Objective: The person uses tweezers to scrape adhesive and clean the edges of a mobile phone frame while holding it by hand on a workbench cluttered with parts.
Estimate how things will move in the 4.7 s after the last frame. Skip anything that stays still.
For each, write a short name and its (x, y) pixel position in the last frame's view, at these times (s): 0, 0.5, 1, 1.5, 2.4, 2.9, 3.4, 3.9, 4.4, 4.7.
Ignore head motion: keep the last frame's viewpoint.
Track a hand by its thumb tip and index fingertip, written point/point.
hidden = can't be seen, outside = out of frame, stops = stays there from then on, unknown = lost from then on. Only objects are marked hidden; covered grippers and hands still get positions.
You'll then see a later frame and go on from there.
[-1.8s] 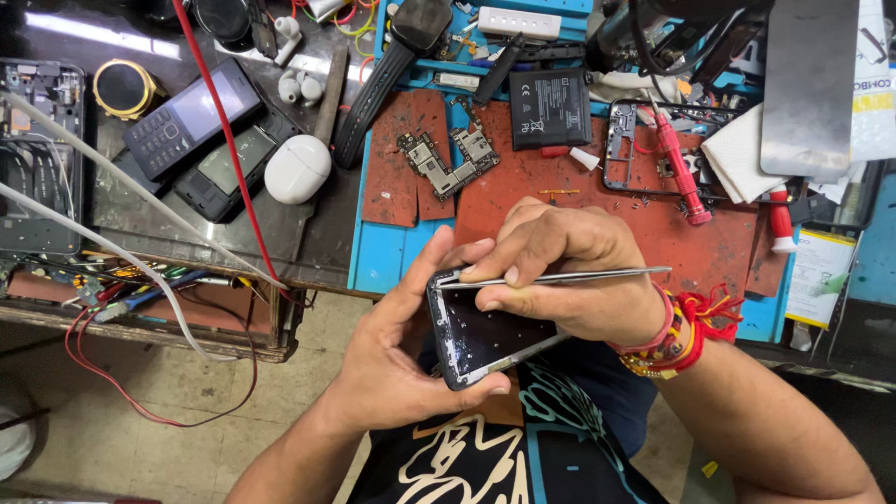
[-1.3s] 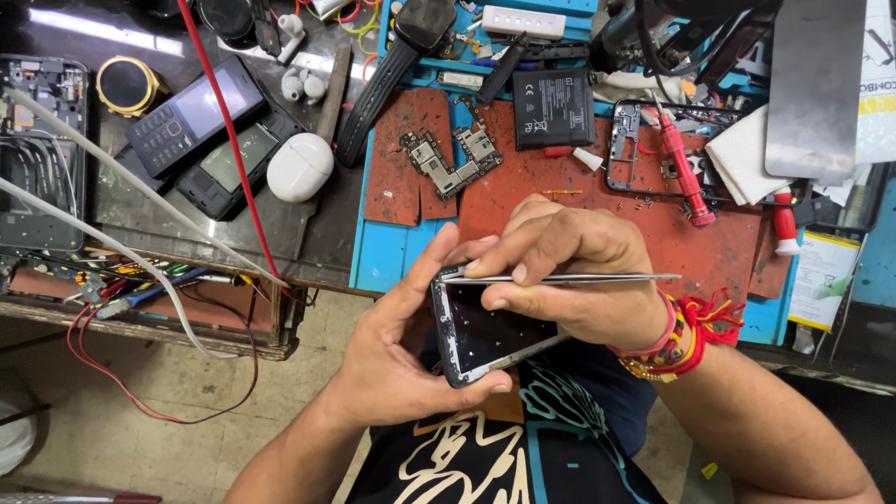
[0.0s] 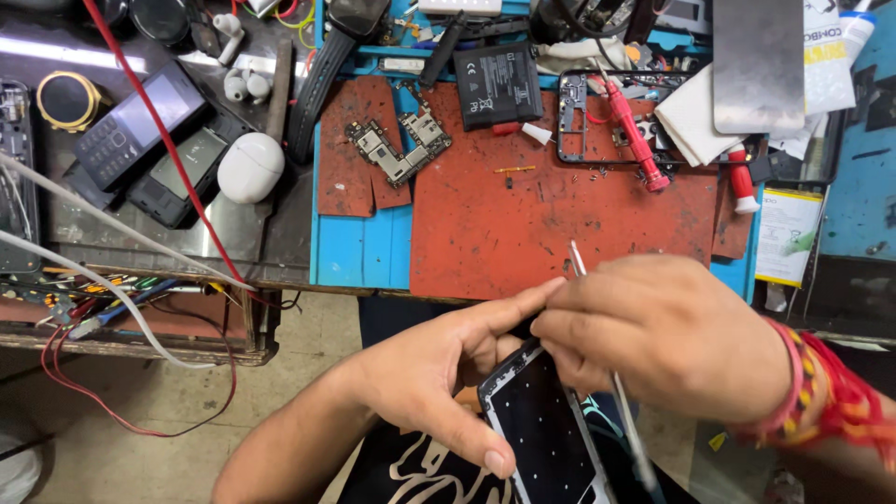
black and silver phone frame: (556, 455) (572, 457) (572, 457) (557, 454) (555, 464) (555, 464) (555, 469) (567, 446) (578, 447) (587, 447)
metal tweezers: (615, 375) (609, 379) (624, 390) (704, 386) (694, 385) (679, 389) (688, 398) (682, 377) (670, 367) (673, 365)
left hand: (500, 462)/(568, 287) (520, 462)/(577, 292) (517, 457)/(577, 293) (494, 449)/(587, 326) (482, 456)/(592, 346) (492, 457)/(592, 348) (489, 456)/(596, 348) (526, 425)/(603, 285) (538, 423)/(615, 297) (542, 427)/(634, 307)
right hand: (569, 370)/(541, 318) (583, 385)/(564, 330) (587, 383)/(576, 337) (623, 372)/(661, 372) (623, 377)/(654, 372) (611, 384)/(638, 377) (608, 387)/(638, 381) (593, 361)/(595, 306) (604, 347)/(585, 330) (599, 374)/(595, 340)

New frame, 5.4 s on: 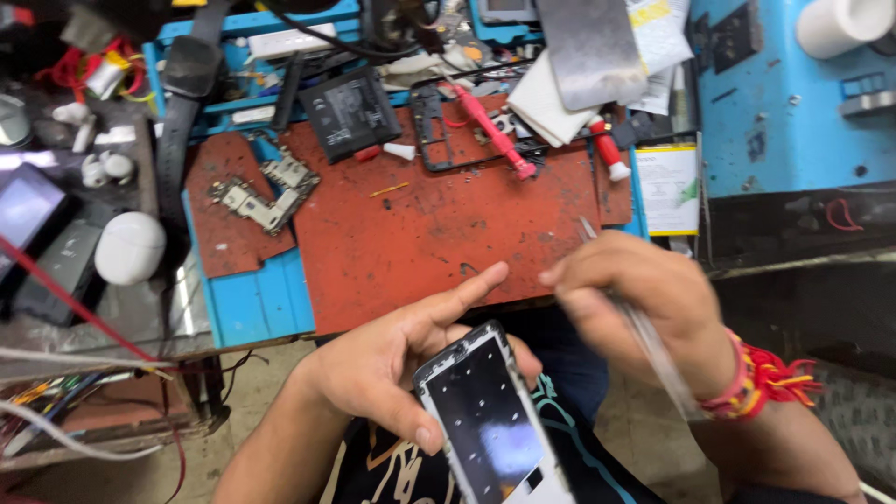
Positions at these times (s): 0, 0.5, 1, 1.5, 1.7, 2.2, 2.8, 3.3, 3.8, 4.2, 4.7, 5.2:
black and silver phone frame: (498, 437) (391, 366) (324, 306) (361, 275) (370, 276) (390, 271) (402, 273) (398, 273) (399, 273) (391, 269) (404, 271) (411, 273)
metal tweezers: (638, 322) (547, 323) (565, 367) (537, 402) (519, 412) (514, 421) (524, 420) (528, 405) (522, 403) (531, 377) (511, 376) (502, 378)
left hand: (428, 446)/(506, 269) (348, 446)/(334, 268) (358, 400)/(225, 317) (422, 351)/(317, 364) (426, 354)/(333, 375) (434, 347)/(393, 385) (437, 346)/(425, 402) (433, 344)/(422, 400) (436, 349)/(429, 401) (435, 341)/(382, 375) (436, 351)/(330, 358) (440, 354)/(338, 346)
right hand: (570, 299)/(571, 289) (505, 312)/(507, 291) (536, 377)/(524, 345) (483, 395)/(513, 402) (456, 398)/(484, 405) (454, 402)/(477, 405) (459, 400)/(486, 406) (463, 392)/(490, 398) (458, 389)/(482, 390) (476, 385)/(494, 367) (461, 390)/(481, 387) (453, 396)/(478, 389)

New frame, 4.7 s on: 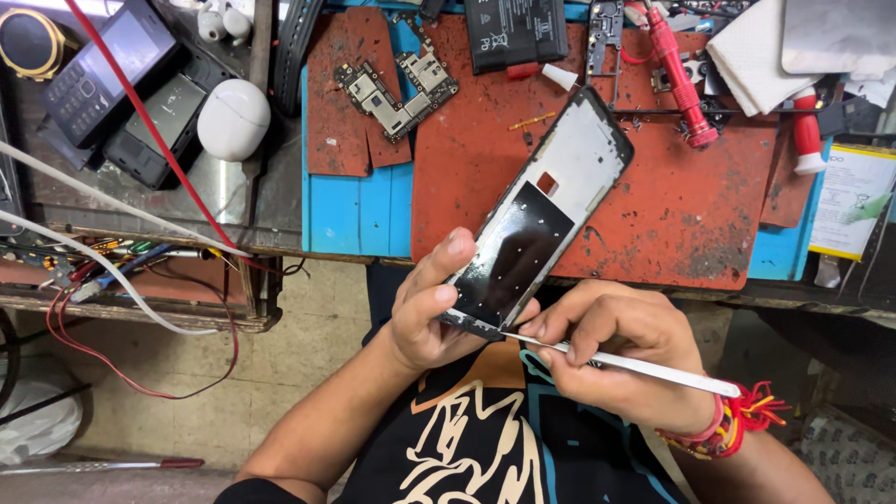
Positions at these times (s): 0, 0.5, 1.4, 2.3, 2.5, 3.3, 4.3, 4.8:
black and silver phone frame: (539, 214) (542, 218) (544, 223) (529, 204) (534, 210) (537, 202) (533, 201) (464, 176)
metal tweezers: (619, 361) (609, 359) (583, 371) (550, 380) (556, 378) (566, 366) (577, 392) (735, 314)
left hand: (534, 308)/(448, 286) (535, 312)/(451, 275) (538, 324)/(445, 272) (539, 302)/(460, 282) (538, 311)/(468, 278) (535, 304)/(470, 277) (540, 294)/(476, 285) (523, 264)/(507, 302)
right hand: (553, 357)/(580, 362) (545, 360)/(577, 363) (525, 364)/(557, 369) (492, 345)/(499, 332) (497, 341)/(510, 331) (497, 339)/(514, 330) (522, 341)/(513, 325) (758, 286)/(660, 312)

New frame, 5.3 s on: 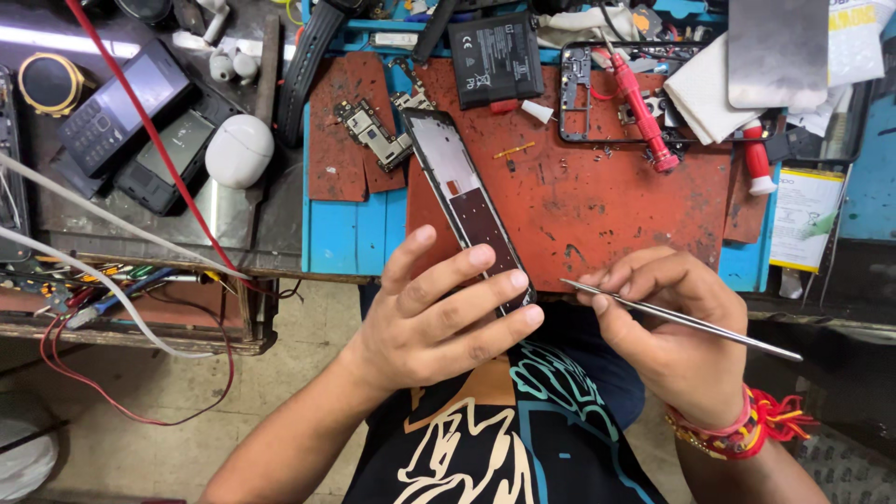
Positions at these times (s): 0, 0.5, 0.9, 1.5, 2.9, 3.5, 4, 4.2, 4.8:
black and silver phone frame: (469, 210) (466, 227) (465, 239) (460, 249) (455, 254) stops
metal tweezers: (680, 319) (671, 324) (654, 351) (644, 363) (625, 359) (621, 357) (599, 319) (613, 335) (626, 340)
left hand: (516, 315)/(539, 316) (498, 319)/(509, 306) (511, 336)/(524, 309) (512, 350)/(526, 315) (509, 353)/(524, 315) (508, 351)/(520, 316) (505, 348)/(517, 320) stops
right hand: (600, 300)/(627, 296) (594, 306)/(621, 305) (584, 311)/(609, 318) (578, 317)/(606, 328) (569, 317)/(593, 325) (558, 315)/(580, 319) (546, 296)/(563, 293) (551, 296)/(573, 304) (560, 310)/(588, 316)

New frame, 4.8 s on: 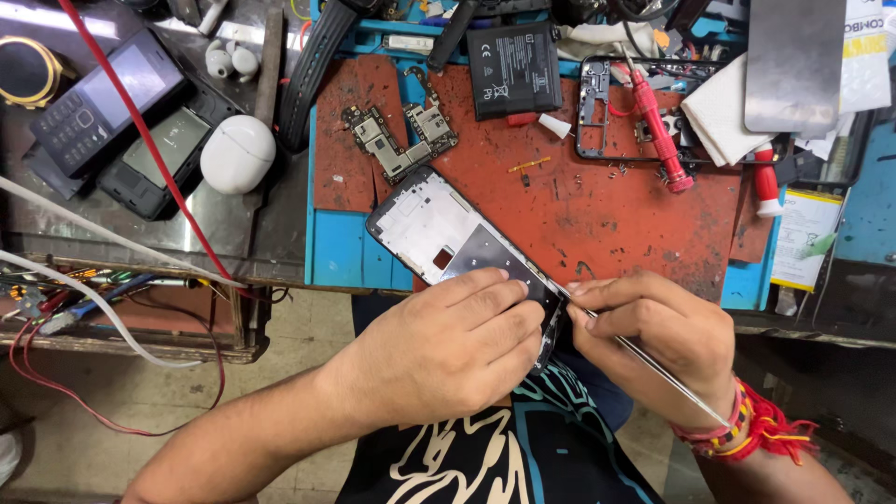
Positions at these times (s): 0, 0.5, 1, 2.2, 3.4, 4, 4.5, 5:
metal tweezers: (638, 351) (641, 348) (616, 333) (614, 329) (634, 341) (615, 333) (577, 277) (549, 252)
right hand: (569, 319)/(600, 327) (570, 312)/(598, 317) (553, 302)/(581, 310) (549, 296)/(574, 300) (563, 303)/(588, 308) (547, 293)/(571, 296) (513, 255)/(535, 255) (494, 235)/(514, 234)

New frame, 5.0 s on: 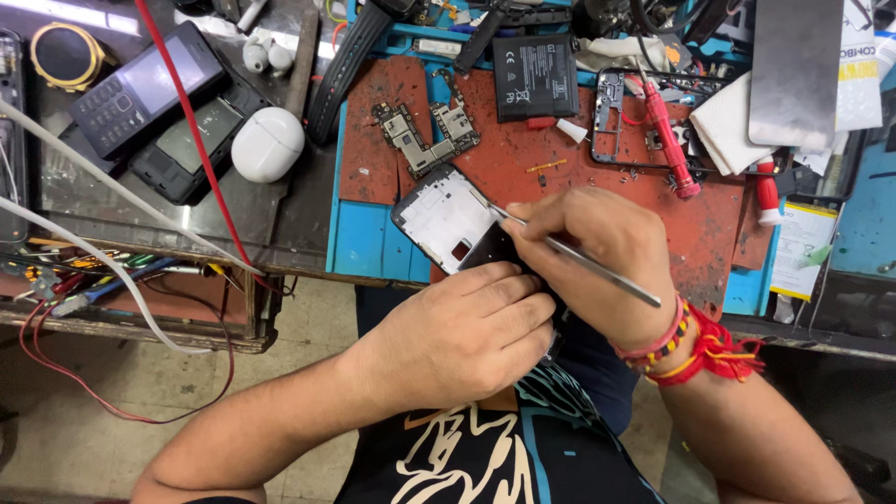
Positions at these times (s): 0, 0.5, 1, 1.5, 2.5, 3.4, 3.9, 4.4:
metal tweezers: (567, 249) (595, 243) (666, 360) (649, 354) (654, 353) (657, 352) (768, 372) outside
right hand: (514, 233)/(533, 232) (521, 206)/(545, 210) (612, 327)/(633, 327) (577, 308)/(608, 314) (577, 300)/(611, 313) (585, 310)/(612, 315) (700, 322)/(723, 322) outside

